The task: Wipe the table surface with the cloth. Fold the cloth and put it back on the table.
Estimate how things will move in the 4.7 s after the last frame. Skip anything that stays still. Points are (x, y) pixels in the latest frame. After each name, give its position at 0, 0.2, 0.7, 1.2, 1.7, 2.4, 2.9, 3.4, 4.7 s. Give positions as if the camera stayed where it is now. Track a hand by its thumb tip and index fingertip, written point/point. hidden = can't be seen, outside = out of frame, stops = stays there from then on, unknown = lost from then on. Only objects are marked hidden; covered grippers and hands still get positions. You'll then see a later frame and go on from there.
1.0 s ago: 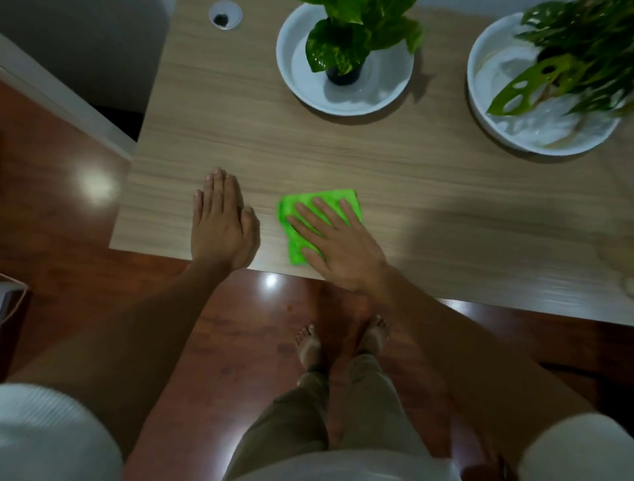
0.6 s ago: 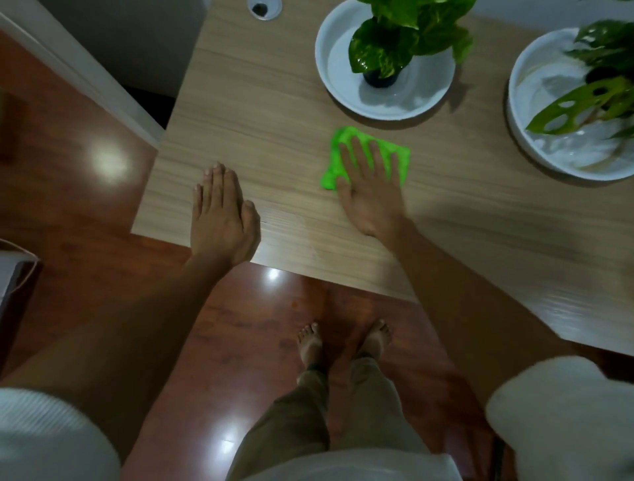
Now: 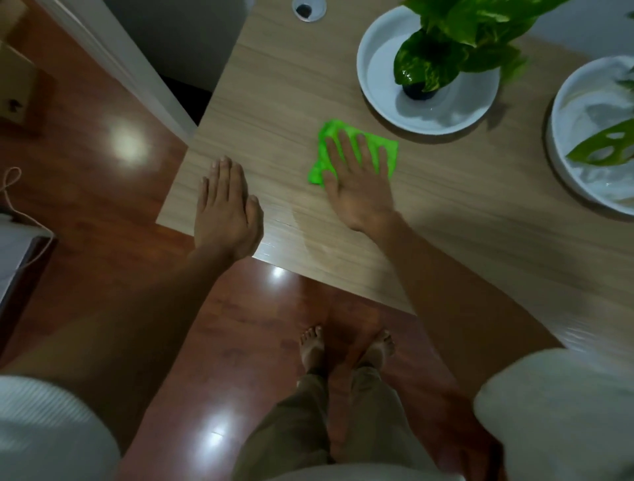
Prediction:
green cloth: (355, 157) (312, 215) (294, 188) (289, 129) (500, 176) (611, 279) outside outside (629, 316)
left hand: (249, 197)/(230, 164) (239, 194)/(221, 160) (231, 186)/(215, 156) (222, 185)/(208, 154) (266, 198)/(250, 167) (503, 275)/(483, 236) (571, 289)/(544, 259) outside (625, 293)/(603, 282)
right hand: (326, 171)/(329, 139) (301, 240)/(286, 210) (280, 211)/(268, 180) (267, 146)/(262, 115) (474, 178)/(491, 154) (581, 291)/(585, 259) outside outside outside

